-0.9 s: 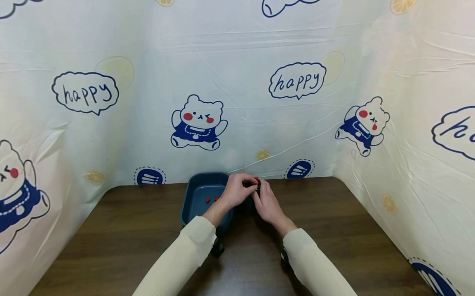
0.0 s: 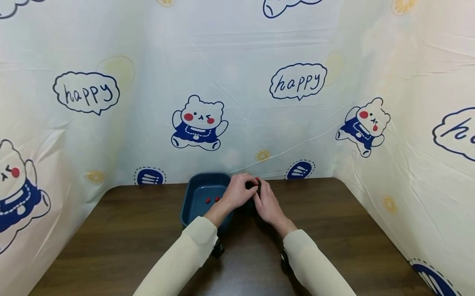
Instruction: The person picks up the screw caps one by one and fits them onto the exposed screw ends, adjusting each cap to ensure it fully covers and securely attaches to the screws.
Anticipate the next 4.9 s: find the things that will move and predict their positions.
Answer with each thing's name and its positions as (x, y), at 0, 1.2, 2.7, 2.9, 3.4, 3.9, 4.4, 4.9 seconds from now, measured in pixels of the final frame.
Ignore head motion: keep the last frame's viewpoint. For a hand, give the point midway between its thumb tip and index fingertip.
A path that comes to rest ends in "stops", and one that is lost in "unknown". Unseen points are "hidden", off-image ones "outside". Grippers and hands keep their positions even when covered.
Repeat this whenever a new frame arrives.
left hand: (251, 185) (234, 181) (215, 189) (214, 190) (212, 194) (214, 197) (216, 199) (218, 194)

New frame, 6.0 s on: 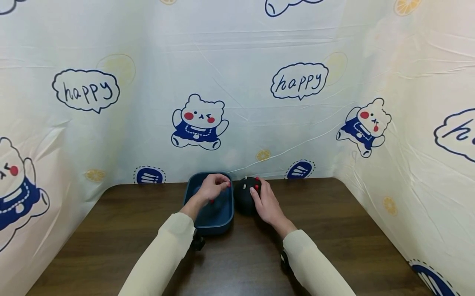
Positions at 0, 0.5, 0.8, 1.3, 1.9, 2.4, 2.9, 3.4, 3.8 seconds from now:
small red screw cap: (229, 184) (233, 177) (238, 174) (243, 174) (245, 175) stops
left hand: (222, 183) (228, 176) (232, 173) (238, 174) (240, 175) (241, 176) (241, 178) (239, 177) (235, 178)

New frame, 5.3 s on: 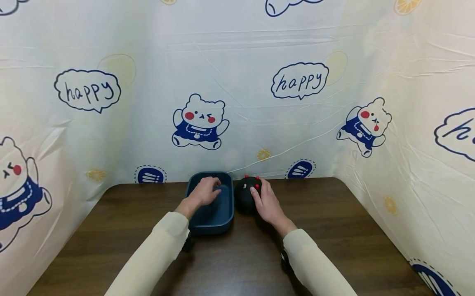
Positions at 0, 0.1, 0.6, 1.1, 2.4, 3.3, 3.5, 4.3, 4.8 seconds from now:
left hand: (214, 187) (213, 188) (209, 196) (207, 199) (206, 199) (207, 201) (207, 200) (206, 200) (211, 198)

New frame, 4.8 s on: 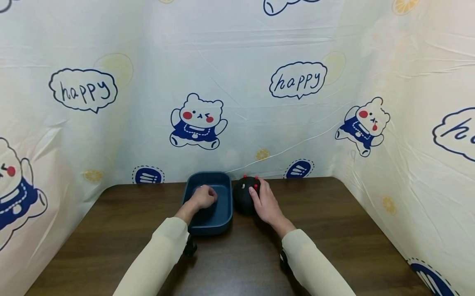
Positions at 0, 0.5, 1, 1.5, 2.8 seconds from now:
small red screw cap: hidden (221, 191) (226, 184) (235, 181) (243, 184)
left hand: (209, 199) (215, 192) (221, 183) (229, 180) (238, 183)

